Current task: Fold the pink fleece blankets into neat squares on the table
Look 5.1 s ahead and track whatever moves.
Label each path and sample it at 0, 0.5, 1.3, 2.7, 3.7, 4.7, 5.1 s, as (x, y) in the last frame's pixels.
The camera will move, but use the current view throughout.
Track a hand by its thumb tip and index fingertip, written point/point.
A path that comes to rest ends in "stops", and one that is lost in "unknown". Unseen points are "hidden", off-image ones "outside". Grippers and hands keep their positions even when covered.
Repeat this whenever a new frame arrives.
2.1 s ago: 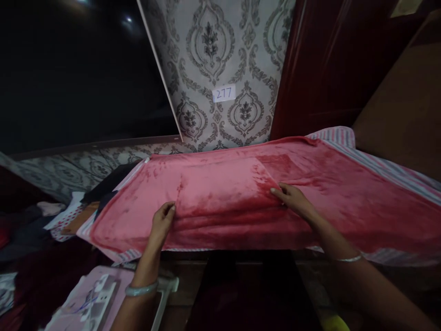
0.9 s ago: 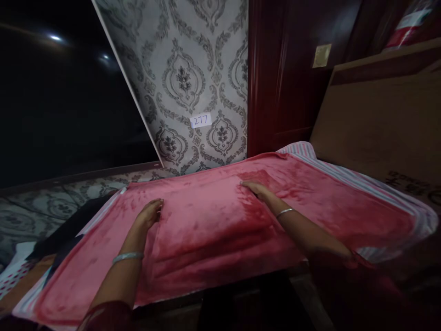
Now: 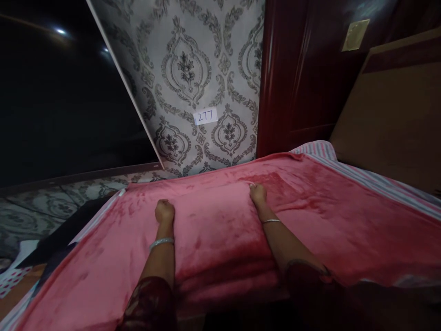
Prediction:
right hand: (251, 185)/(250, 187) (253, 190)/(252, 187) (273, 225)/(271, 211) (228, 198)/(229, 191) (230, 199)/(231, 190) (231, 234)/(222, 223) (212, 229)/(201, 215)

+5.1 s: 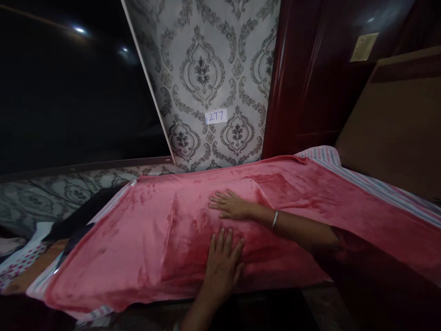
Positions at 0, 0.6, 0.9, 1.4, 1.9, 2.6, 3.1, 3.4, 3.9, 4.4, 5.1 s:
left hand: (238, 261)/(243, 239) (238, 264)/(244, 240) (221, 258)/(223, 237) (216, 268)/(214, 242) (210, 266)/(211, 240) (194, 261)/(194, 239) (191, 255)/(193, 235) (201, 243)/(210, 229) (260, 208)/(268, 197) (253, 187)/(254, 182) (246, 224)/(256, 214)
right hand: (218, 218)/(208, 206) (217, 198)/(212, 191) (208, 204)/(201, 197) (188, 208)/(183, 199) (187, 205)/(183, 196) (170, 212)/(169, 207) (184, 205)/(179, 198) (243, 229)/(235, 215) (250, 249)/(240, 227) (252, 250)/(241, 225) (235, 263)/(220, 242)

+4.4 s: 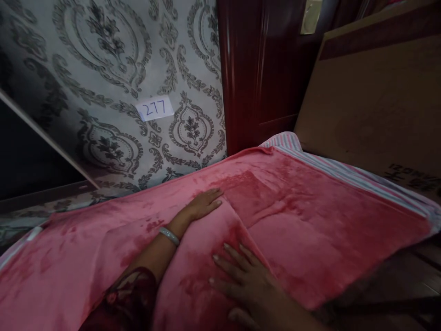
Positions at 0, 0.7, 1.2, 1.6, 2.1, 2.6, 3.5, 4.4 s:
small folded pink fleece blanket: (183, 257) (183, 257) (183, 257) (183, 257) (183, 257) (183, 257) (183, 276) (181, 279)
left hand: (221, 203)/(223, 193) (214, 286)/(228, 254) (191, 221)/(194, 205) (190, 232)/(195, 212) (159, 265)/(168, 238) (130, 241)/(126, 222) outside/(70, 324) outside/(69, 327)
right hand: (231, 322)/(210, 283) outside outside outside outside outside (263, 245)/(254, 226) (249, 257)/(245, 225)

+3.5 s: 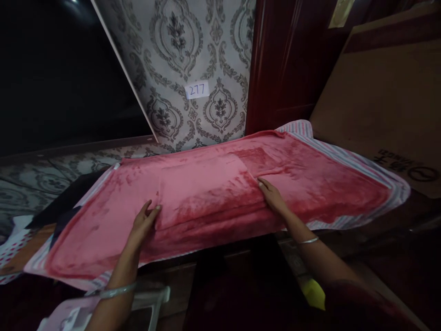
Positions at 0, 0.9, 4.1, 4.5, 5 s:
small folded pink fleece blanket: (207, 193) (205, 194) (218, 176) (397, 186) hidden
left hand: (159, 205)/(151, 200) (161, 208)/(151, 201) (196, 144)/(190, 126) (391, 102)/(369, 66) unknown
right hand: (258, 182)/(255, 176) (248, 185)/(249, 173) unknown

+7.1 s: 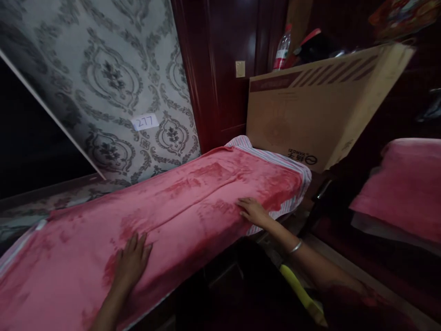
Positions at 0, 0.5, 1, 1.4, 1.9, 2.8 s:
large pink fleece blanket: (169, 225) (169, 225) (169, 225) (169, 225) (174, 195) (175, 194)
left hand: (147, 242)/(146, 231) (144, 251)/(143, 239) (137, 215)/(141, 212) (136, 194)/(138, 189) (136, 190)/(138, 187) (138, 187)/(131, 181)
right hand: (240, 213)/(235, 204) (238, 203)/(236, 206) (231, 185)/(227, 185) (208, 169)/(203, 168) (188, 171)/(181, 164) (185, 167)/(183, 166)

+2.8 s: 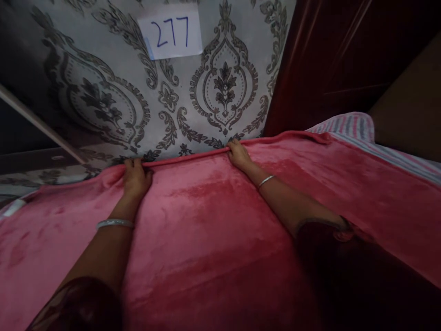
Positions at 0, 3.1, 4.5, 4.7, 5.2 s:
large pink fleece blanket: (210, 234) (265, 199) (267, 216) (267, 225) (281, 264)
left hand: (148, 173)/(140, 160) (233, 179)/(231, 166) (250, 183)/(243, 173) (271, 262)/(269, 229) outside
right hand: (228, 152)/(223, 149) (321, 132)/(335, 119) (432, 181)/(429, 183) outside outside

